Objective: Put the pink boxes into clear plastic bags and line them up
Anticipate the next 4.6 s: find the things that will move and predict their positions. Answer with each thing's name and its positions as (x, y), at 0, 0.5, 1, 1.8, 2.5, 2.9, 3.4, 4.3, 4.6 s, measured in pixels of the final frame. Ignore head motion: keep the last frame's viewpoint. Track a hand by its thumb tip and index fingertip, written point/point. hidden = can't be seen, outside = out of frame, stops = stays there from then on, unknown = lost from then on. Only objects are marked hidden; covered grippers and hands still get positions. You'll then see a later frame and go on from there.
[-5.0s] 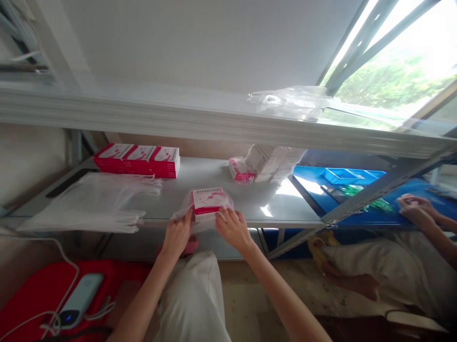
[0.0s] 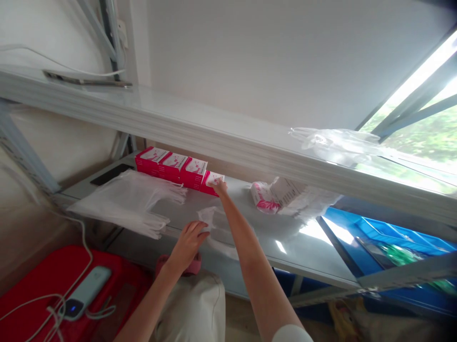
clear plastic bag: (220, 234) (223, 230) (236, 241) (247, 241) (227, 257) (233, 239) (220, 224) (225, 227) (224, 230)
left hand: (200, 237)/(210, 234) (202, 237)/(212, 235) (221, 238)/(224, 238) (238, 242)/(232, 229) (190, 214)/(184, 214) (200, 208)/(196, 210) unknown

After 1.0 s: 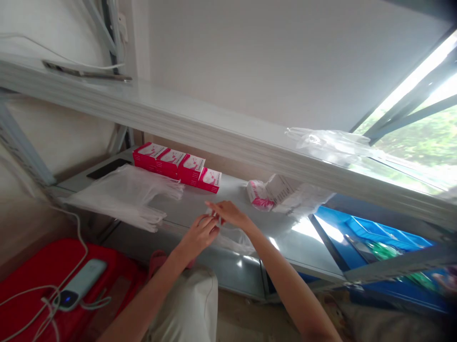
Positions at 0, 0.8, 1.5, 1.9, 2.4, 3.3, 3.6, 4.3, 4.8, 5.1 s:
clear plastic bag: (230, 235) (239, 231) (219, 246) (225, 231) (215, 218) (219, 221) (218, 223) (214, 231) (216, 245) (212, 257)
left hand: (215, 232)/(218, 232) (231, 234)/(226, 222) (186, 207)/(180, 208) (196, 202)/(191, 205) unknown

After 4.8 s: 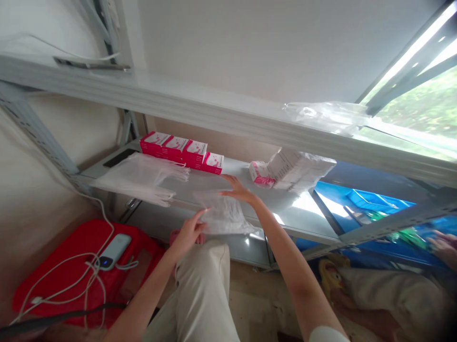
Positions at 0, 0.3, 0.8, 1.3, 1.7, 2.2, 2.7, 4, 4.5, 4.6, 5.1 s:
clear plastic bag: (222, 214) (219, 222) (169, 179) (138, 180) (137, 179) (135, 178) (139, 177) stops
pink and white box: (261, 174) (261, 174) (261, 174) (261, 174) (261, 174) (261, 174) (261, 174) (261, 174) (258, 170) (258, 171) (251, 183)
clear plastic bag: (261, 171) (261, 171) (261, 171) (261, 171) (261, 171) (261, 171) (261, 171) (261, 171) (260, 167) (260, 168) (253, 181)
left hand: (208, 225)/(210, 211) (193, 226)/(200, 217) (126, 189)/(123, 187) (116, 183)/(89, 190) (131, 183)/(107, 193) (140, 184)/(115, 197) (161, 190)/(145, 199) (168, 191)/(148, 200) unknown
right hand: (223, 194)/(221, 182) (209, 193)/(210, 195) (166, 144)/(174, 150) (141, 152)/(142, 154) (137, 152)/(137, 153) (132, 153)/(138, 144) (180, 172)/(175, 164) (195, 164)/(195, 156) (268, 168)/(268, 169) (268, 168)/(268, 169) (259, 176)/(255, 176)

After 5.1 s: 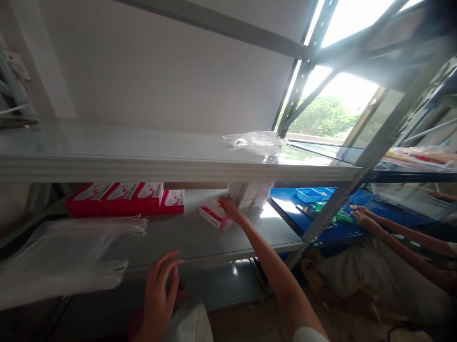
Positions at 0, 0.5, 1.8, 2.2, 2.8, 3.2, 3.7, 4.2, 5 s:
pink and white box: (216, 214) (202, 241) (201, 238) (201, 237) (201, 238) (197, 236) (196, 214) (182, 193) (173, 194)
clear plastic bag: (217, 210) (205, 235) (200, 248) (201, 249) (201, 253) (204, 253) (201, 244) (190, 241) (190, 241)
left hand: (176, 270)/(182, 262) (201, 230)/(200, 230) (173, 254)/(175, 245) (182, 233)/(184, 229) (179, 261)/(187, 254) (182, 260)/(180, 241) (198, 248)/(177, 224) (176, 198)/(168, 186) (159, 204)/(165, 191)
right hand: (221, 204)/(217, 205) (214, 225)/(212, 229) (226, 245)/(223, 245) (217, 225)/(213, 224) (209, 244)/(205, 221) (201, 253)/(193, 222) (195, 215)/(198, 200) (183, 207)/(186, 190) (177, 201)/(175, 193)

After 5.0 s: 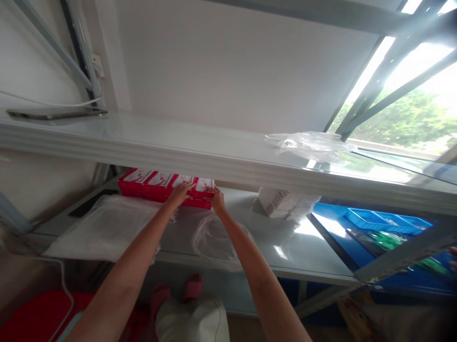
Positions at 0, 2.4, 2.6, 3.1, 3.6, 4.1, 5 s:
left hand: (190, 197)/(196, 185) (189, 198)/(197, 187) (193, 200)/(200, 185) (194, 197)/(203, 187) (195, 197)/(203, 186) (194, 197)/(204, 186) (194, 202)/(197, 197)
right hand: (206, 197)/(206, 188) (210, 202)/(211, 198) (209, 203)/(210, 199) (211, 203)/(210, 200) (210, 200)/(211, 199) (210, 200)/(208, 199) (201, 222)/(198, 227)

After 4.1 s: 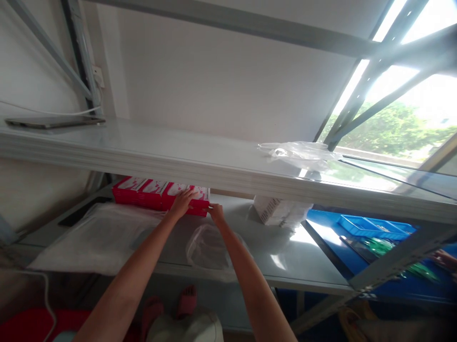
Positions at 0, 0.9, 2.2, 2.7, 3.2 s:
clear plastic bag: (212, 251) (212, 248) (231, 262) (224, 266) (218, 255)
left hand: (189, 205)/(199, 193) (188, 209)/(192, 205) (201, 265)/(197, 262) (181, 254)/(177, 251) (163, 245)/(167, 241)
right hand: (205, 207)/(204, 206) (196, 229)/(192, 235) (252, 232)/(256, 236) (274, 237)/(272, 237) (279, 236)/(277, 238)

